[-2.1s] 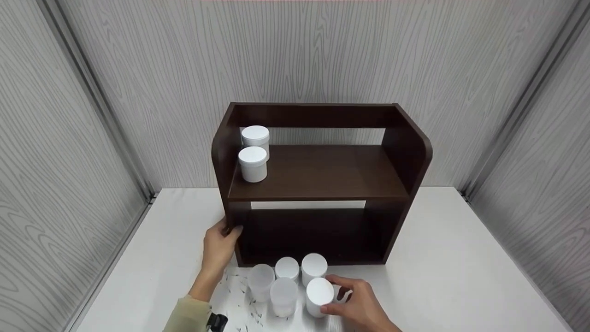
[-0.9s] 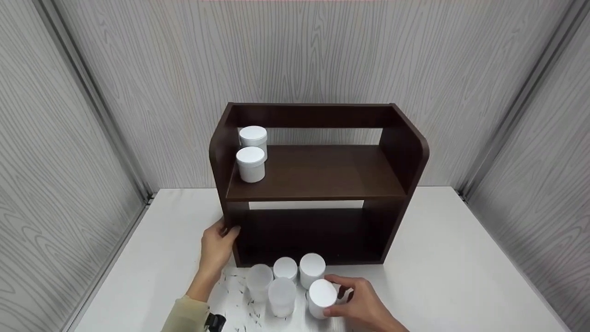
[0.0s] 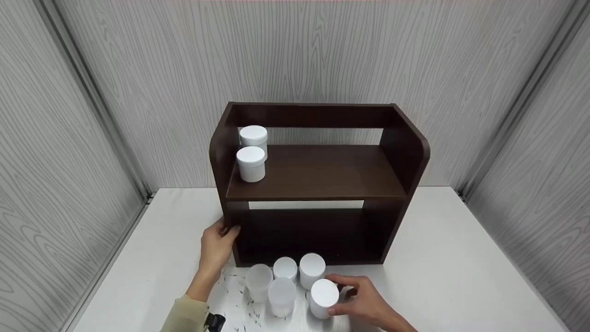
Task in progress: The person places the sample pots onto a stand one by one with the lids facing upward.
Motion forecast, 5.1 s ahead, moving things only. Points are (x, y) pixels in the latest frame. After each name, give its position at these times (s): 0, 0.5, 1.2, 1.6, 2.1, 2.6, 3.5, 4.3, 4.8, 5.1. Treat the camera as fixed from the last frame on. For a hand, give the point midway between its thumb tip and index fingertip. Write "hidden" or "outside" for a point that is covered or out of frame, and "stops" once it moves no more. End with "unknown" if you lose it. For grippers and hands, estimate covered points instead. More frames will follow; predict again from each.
white lidded sample pot: (324, 299) (325, 299) (324, 299) (325, 300) (327, 299) (327, 290) (326, 257) (315, 213) (310, 180) (304, 169)
right hand: (322, 289) (323, 288) (322, 288) (321, 289) (322, 288) (325, 278) (323, 245) (313, 200) (307, 168) (301, 155)

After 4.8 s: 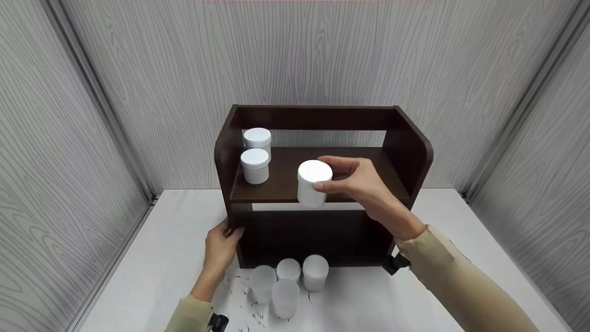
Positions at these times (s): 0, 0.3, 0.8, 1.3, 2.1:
white lidded sample pot: (313, 183) (308, 172) (299, 158) (293, 151) (286, 149)
right hand: (310, 170) (304, 157) (296, 142) (289, 137) (282, 133)

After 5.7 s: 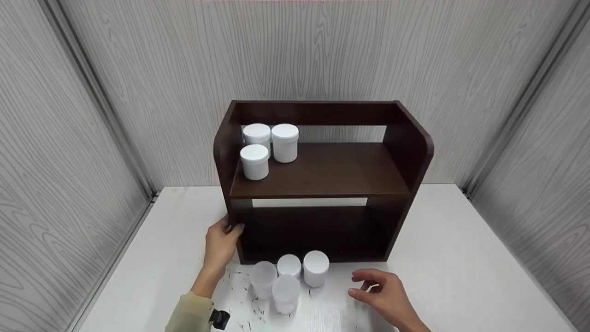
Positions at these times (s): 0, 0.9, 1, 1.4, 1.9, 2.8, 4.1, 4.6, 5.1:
white lidded sample pot: (315, 268) (315, 268) (315, 268) (315, 268) (316, 269) (321, 277) (326, 282) stops
right hand: (346, 277) (329, 268) (328, 266) (320, 261) (315, 258) (319, 268) (323, 272) (323, 273) (327, 271)

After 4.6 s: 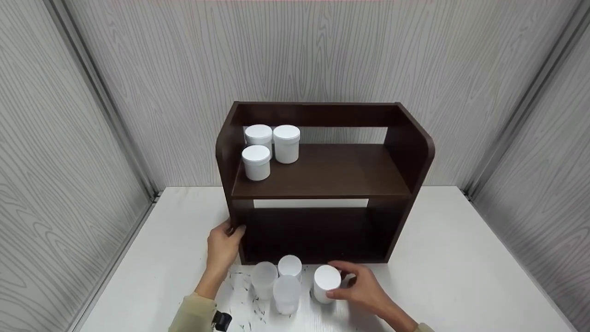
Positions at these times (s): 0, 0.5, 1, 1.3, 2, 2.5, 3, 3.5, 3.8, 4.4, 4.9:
white lidded sample pot: (326, 284) (330, 282) (334, 279) (336, 273) (335, 248) (327, 217) (312, 182) (298, 166) (293, 161) (289, 160) (288, 160)
right hand: (323, 274) (328, 272) (332, 269) (333, 262) (334, 236) (325, 203) (310, 167) (295, 149) (289, 143) (284, 142) (283, 143)

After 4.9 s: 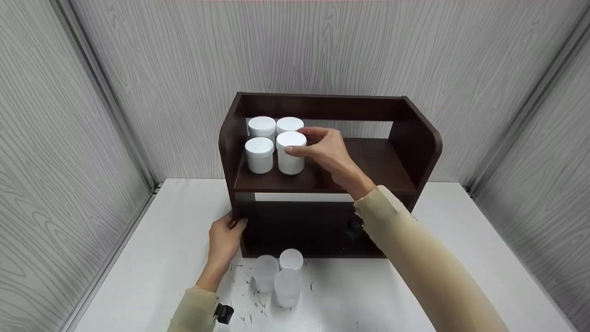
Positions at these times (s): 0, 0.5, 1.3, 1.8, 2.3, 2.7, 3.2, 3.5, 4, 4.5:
right hand: (287, 136) (288, 136) (315, 169) (333, 223) (341, 248) (335, 261) (311, 273) (299, 276) (289, 277) (287, 278)

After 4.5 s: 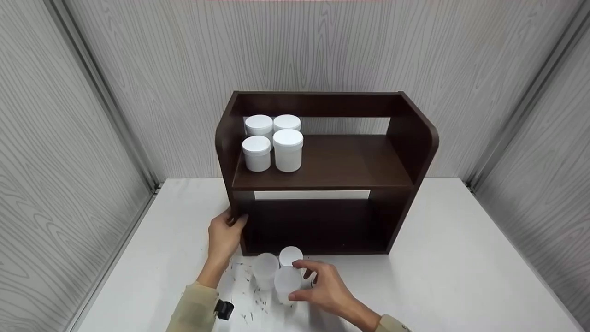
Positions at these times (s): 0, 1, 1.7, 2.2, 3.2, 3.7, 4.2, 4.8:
translucent plastic sample pot: (288, 286) (296, 287) (301, 287) (305, 287) (311, 286) (316, 286) stops
right hand: (287, 275) (295, 275) (299, 277) (302, 277) (309, 276) stops

